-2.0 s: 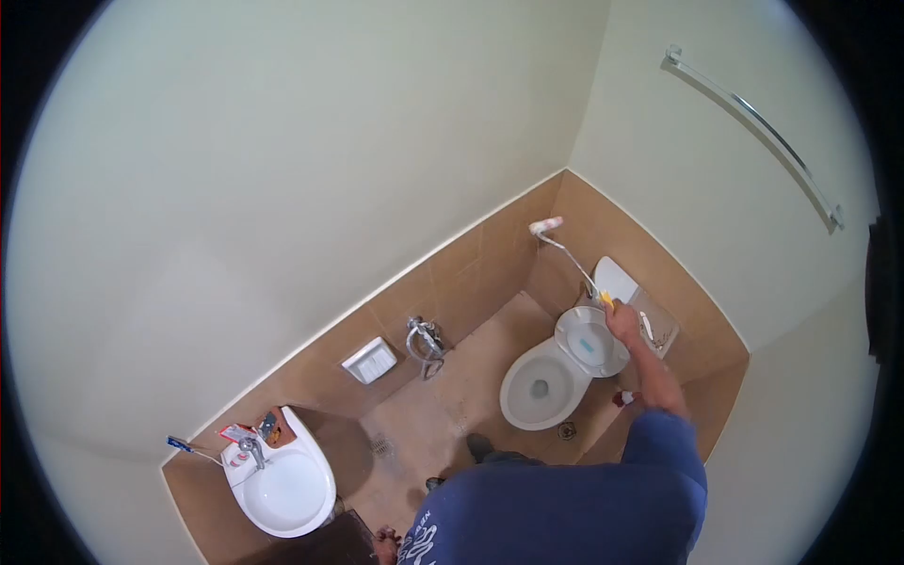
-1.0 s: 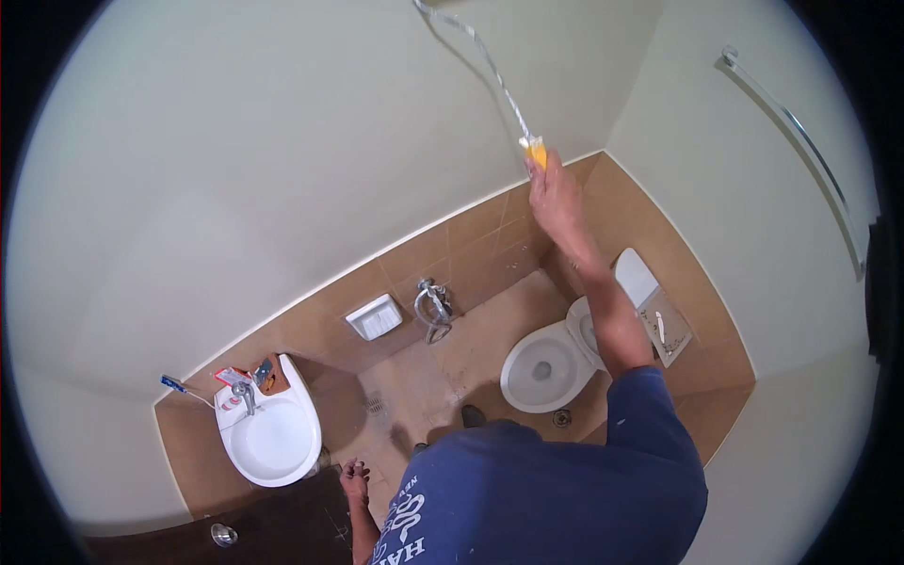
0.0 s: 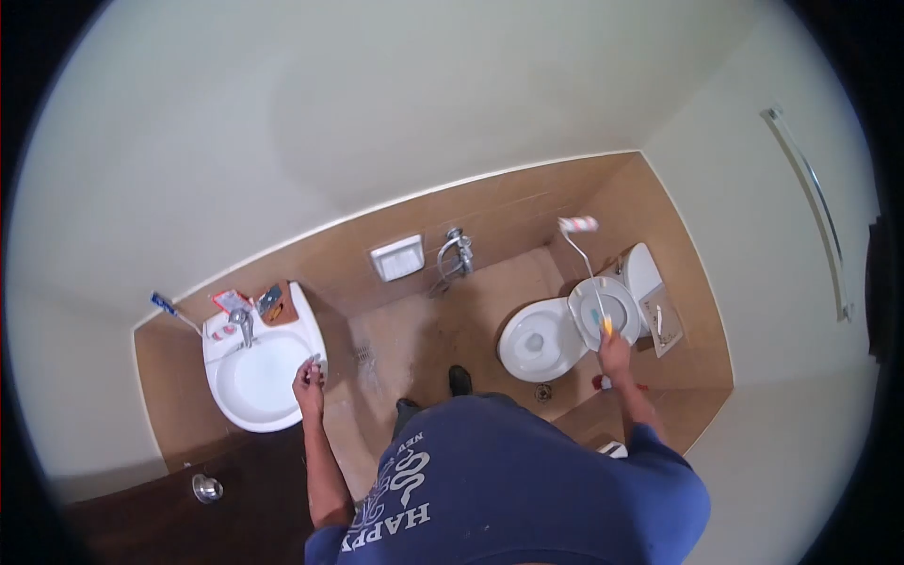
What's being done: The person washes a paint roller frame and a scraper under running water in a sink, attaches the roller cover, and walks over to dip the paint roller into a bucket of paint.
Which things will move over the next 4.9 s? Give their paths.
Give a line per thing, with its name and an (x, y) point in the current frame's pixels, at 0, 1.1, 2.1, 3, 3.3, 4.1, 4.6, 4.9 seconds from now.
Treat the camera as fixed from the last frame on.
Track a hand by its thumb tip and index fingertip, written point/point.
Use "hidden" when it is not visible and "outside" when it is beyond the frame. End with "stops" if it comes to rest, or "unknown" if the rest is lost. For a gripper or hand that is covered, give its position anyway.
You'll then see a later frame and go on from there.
paint roller with yellow handle: (589, 273) (569, 345) (517, 315) outside outside outside outside outside
dark metal scraper: (270, 298) (275, 296) (323, 442) outside outside hidden hidden hidden
left hand: (316, 366)/(314, 359) (279, 297)/(268, 295) (323, 432)/(320, 438) outside outside outside unknown
right hand: (604, 329)/(608, 340) (577, 405)/(586, 408) (550, 340)/(559, 335) (354, 549)/(344, 534) outside outside unknown

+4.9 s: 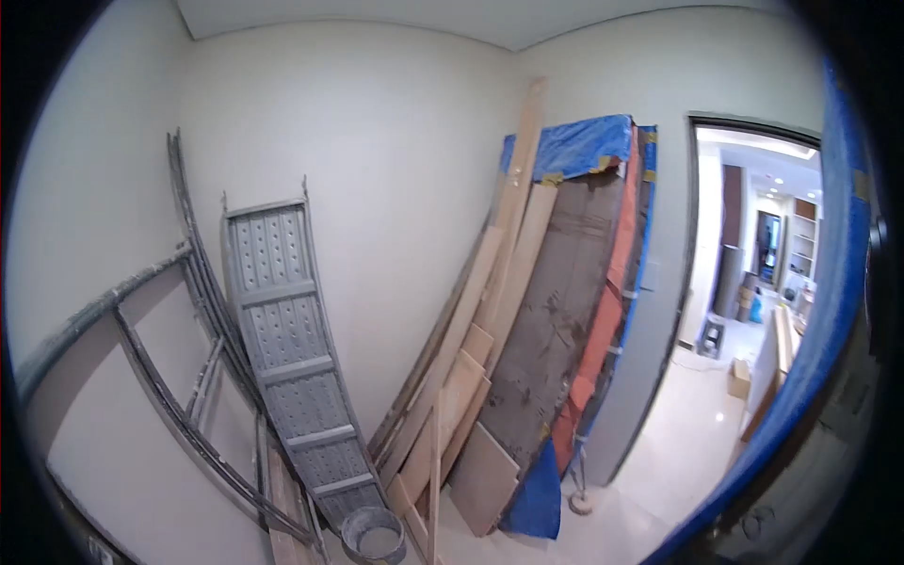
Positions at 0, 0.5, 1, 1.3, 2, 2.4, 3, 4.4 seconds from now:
paint roller with yellow handle: outside (627, 523) (662, 492) (685, 466) (730, 399) (747, 397) (760, 391) (757, 330)
dark metal scraper: hidden (479, 517) (592, 420) (632, 398) (708, 357) (750, 358) (817, 371) (814, 360)

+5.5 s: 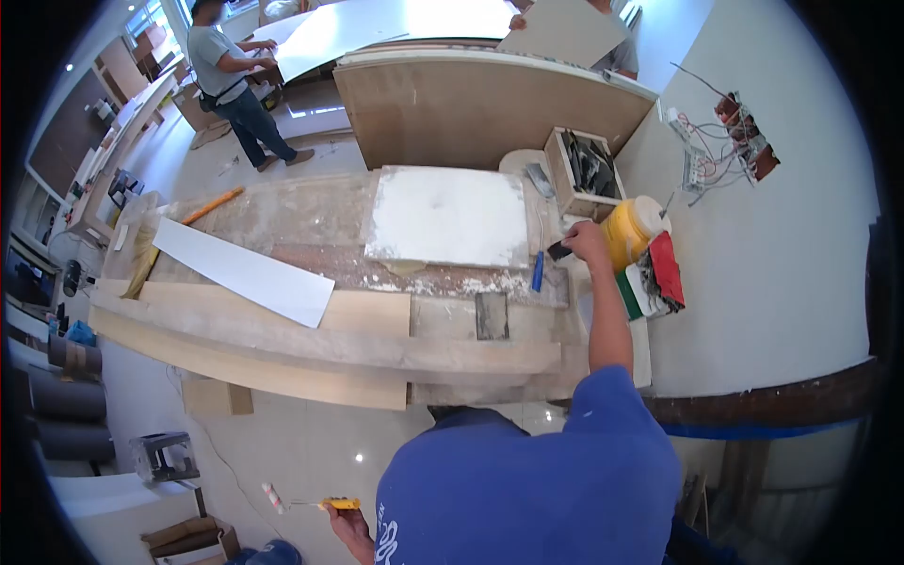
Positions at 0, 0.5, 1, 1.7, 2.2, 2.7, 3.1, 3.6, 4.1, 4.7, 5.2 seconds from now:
paint roller with yellow handle: (308, 503) (304, 508) (301, 544) outside (189, 541) (139, 503) (105, 470) (87, 434) (76, 398) (60, 351) (57, 316)
dark metal scraper: (561, 249) (578, 162) hidden hidden hidden hidden hidden hidden hidden hidden hidden
left hand: (322, 506)/(332, 498) (322, 511)/(329, 505) (332, 556)/(336, 551) outside (207, 554)/(211, 553) (151, 517)/(154, 516) (114, 485)/(116, 484) (93, 447)/(95, 447) (78, 411)/(80, 412) (60, 367)/(62, 368) (55, 330)/(56, 331)
right hand: (568, 241)/(572, 230) (578, 166)/(589, 162) (274, 449)/(269, 444) (353, 480)/(352, 474) (254, 464)/(266, 468) (162, 454)/(170, 460) (137, 418)/(143, 422) (121, 401)/(130, 403) (99, 380)/(106, 382) (83, 360)/(90, 361) (87, 326)/(90, 330)

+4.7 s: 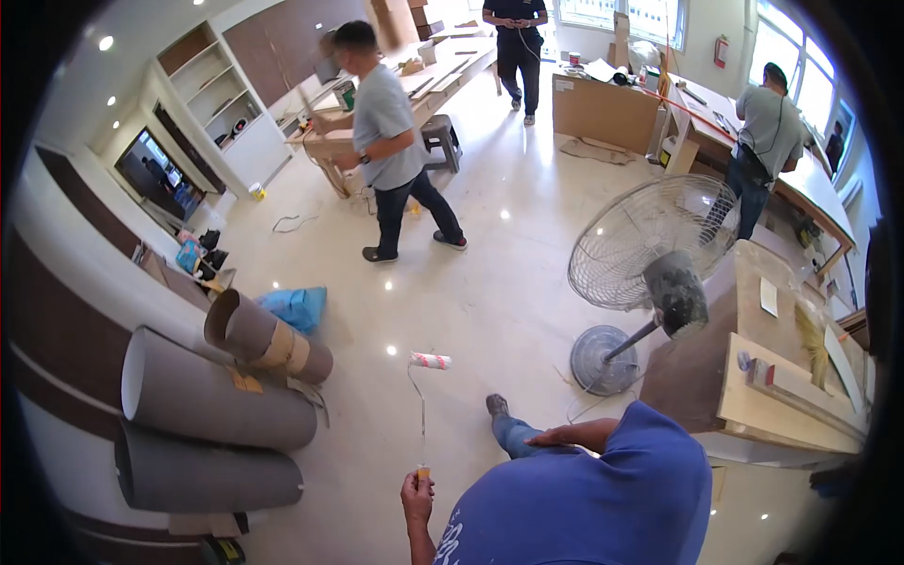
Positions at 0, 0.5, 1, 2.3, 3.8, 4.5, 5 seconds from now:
paint roller with yellow handle: (422, 424) (377, 296) (376, 205) (422, 111) (492, 45) (515, 29) (529, 23)
left hand: (424, 475)/(427, 476) (373, 343)/(376, 347) (369, 236)/(372, 240) (413, 128)/(414, 132) (484, 52)/(485, 54) (507, 34)/(509, 36) (521, 26)/(524, 30)
right hand: (518, 454)/(524, 453) (485, 363)/(487, 373) (486, 301)/(488, 305) (477, 171)/(481, 182) (515, 81)/(513, 88) (515, 37)/(515, 40) (522, 28)/(522, 29)

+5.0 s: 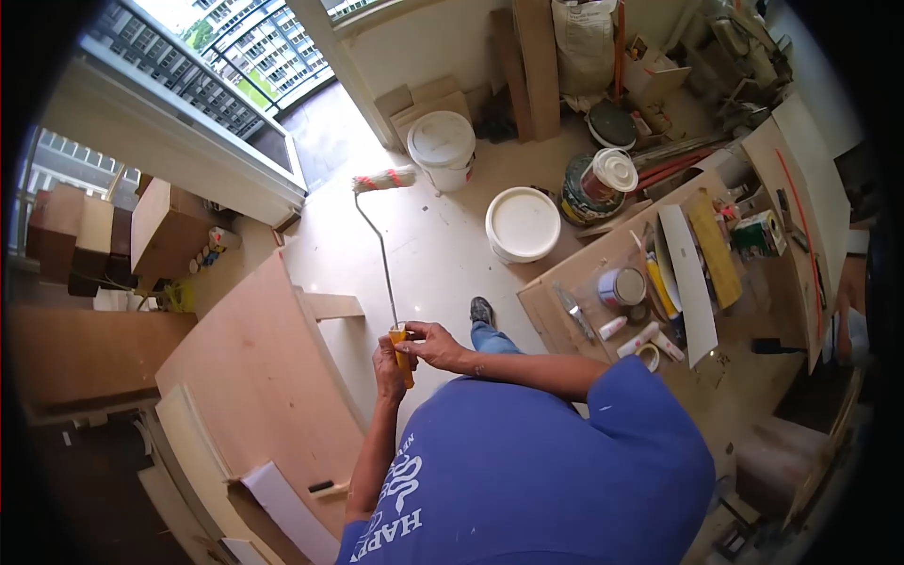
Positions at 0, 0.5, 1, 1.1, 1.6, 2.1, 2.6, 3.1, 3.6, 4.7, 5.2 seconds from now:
paint roller with yellow handle: (387, 275) (426, 172) (512, 150) (517, 156) (542, 163) (617, 172) (612, 166) (602, 163) (595, 167) stops
left hand: (382, 337)/(411, 339) (371, 269)/(373, 273) unknown
right hand: (399, 344)/(392, 334) (440, 204)/(438, 203) (492, 176)/(504, 176) (498, 177)/(509, 177) (521, 176)/(531, 176) (587, 174)/(597, 176) (586, 163)/(594, 167) (577, 159)/(585, 165) (578, 163)/(589, 174) (330, 197)/(326, 208) (324, 221)/(329, 230)

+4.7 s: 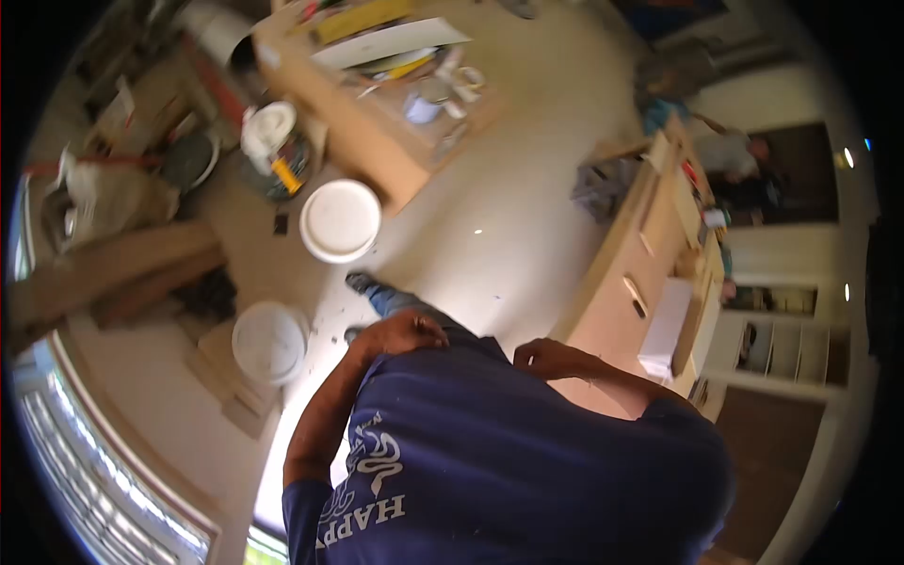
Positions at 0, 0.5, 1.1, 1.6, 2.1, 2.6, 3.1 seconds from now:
left hand: (437, 342)/(442, 342) (508, 349)/(503, 349) (599, 303)/(582, 304) (612, 296)/(595, 297) (637, 254)/(633, 255) (600, 167)/(593, 166) (589, 207)/(582, 205)
right hand: (515, 368)/(519, 369) (536, 360)/(528, 358) (598, 303)/(582, 310) (631, 291)/(614, 299) (637, 278)/(629, 277) (628, 327)/(624, 326) (519, 338)/(509, 336)

